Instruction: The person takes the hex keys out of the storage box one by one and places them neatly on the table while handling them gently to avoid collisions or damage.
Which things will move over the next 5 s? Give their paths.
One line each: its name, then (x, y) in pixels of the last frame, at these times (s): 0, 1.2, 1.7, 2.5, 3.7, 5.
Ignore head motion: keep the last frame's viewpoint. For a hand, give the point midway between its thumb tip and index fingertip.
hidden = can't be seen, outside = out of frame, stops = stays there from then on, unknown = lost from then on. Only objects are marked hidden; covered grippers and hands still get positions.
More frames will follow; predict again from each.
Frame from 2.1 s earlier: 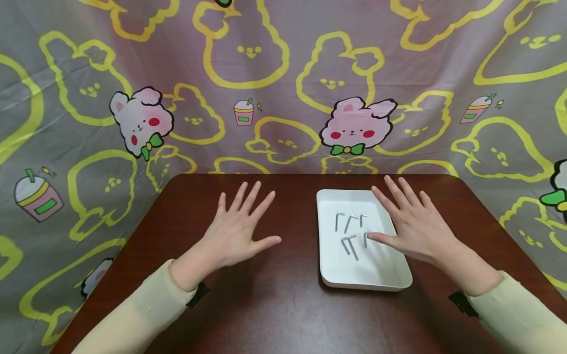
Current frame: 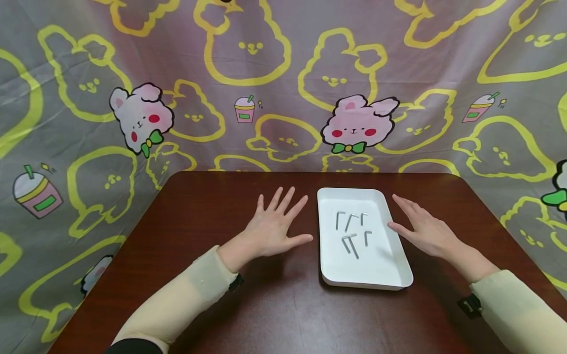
right hand: (392, 210) (390, 218) (389, 222) stops

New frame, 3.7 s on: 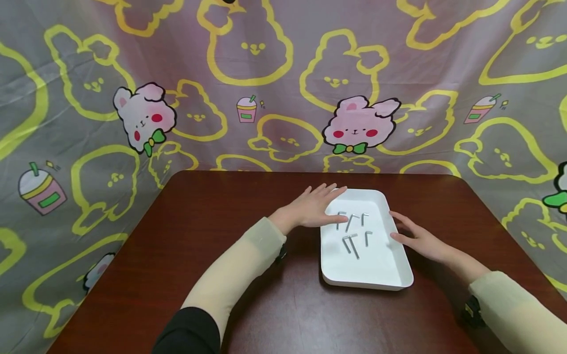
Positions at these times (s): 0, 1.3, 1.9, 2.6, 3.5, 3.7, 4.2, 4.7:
left hand: (348, 202) (353, 207) (350, 210) (348, 214) (343, 218) stops

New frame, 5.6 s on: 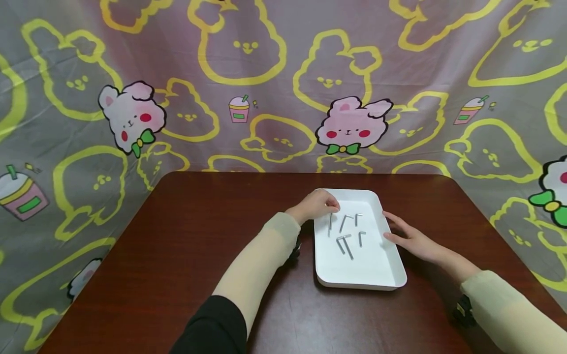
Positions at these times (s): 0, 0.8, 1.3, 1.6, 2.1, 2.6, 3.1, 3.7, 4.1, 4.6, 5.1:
silver L-shaped hex key: (330, 219) (330, 217) (311, 212) (296, 210) (266, 213) (256, 217) (250, 223) stops
left hand: (339, 211) (339, 208) (319, 202) (304, 199) (273, 201) (260, 205) (255, 214) stops

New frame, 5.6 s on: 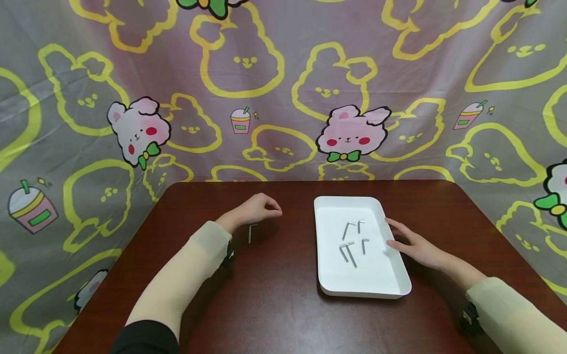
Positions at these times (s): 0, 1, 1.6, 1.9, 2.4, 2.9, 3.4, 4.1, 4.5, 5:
left hand: (281, 215) (327, 201) (346, 194) (351, 197) (353, 212) (349, 222) (350, 227) (345, 228) (347, 226) (353, 221)

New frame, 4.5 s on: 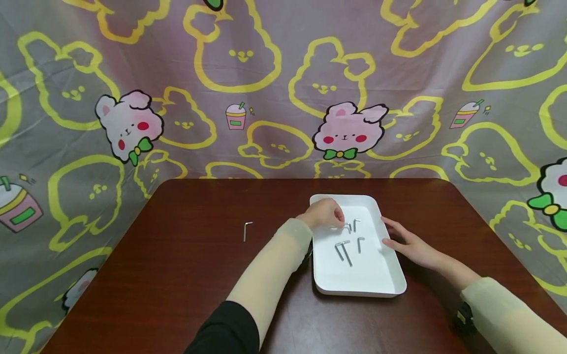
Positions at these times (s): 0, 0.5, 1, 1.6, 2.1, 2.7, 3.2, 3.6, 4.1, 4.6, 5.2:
silver L-shaped hex key: (342, 226) (347, 220) (346, 217) (341, 214) (330, 208) (305, 205) (284, 212) (273, 215) (264, 223) (257, 227) (259, 229)
left hand: (343, 225) (349, 220) (348, 218) (343, 214) (334, 209) (312, 204) (291, 207) (280, 210) (271, 217) (264, 221) (262, 222)

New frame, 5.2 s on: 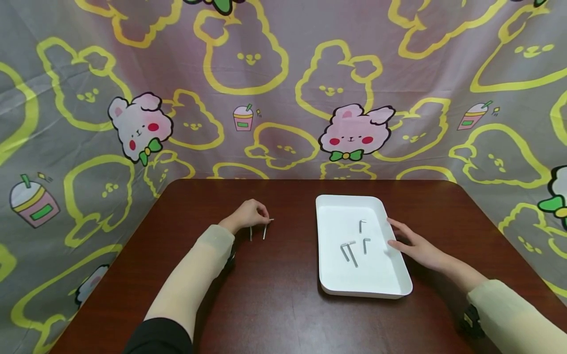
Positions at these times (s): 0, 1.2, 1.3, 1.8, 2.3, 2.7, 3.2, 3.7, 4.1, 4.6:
left hand: (268, 222) (268, 222) (269, 222) (269, 222) (271, 221) (280, 217) (297, 211) (323, 205) (339, 200) (360, 201)

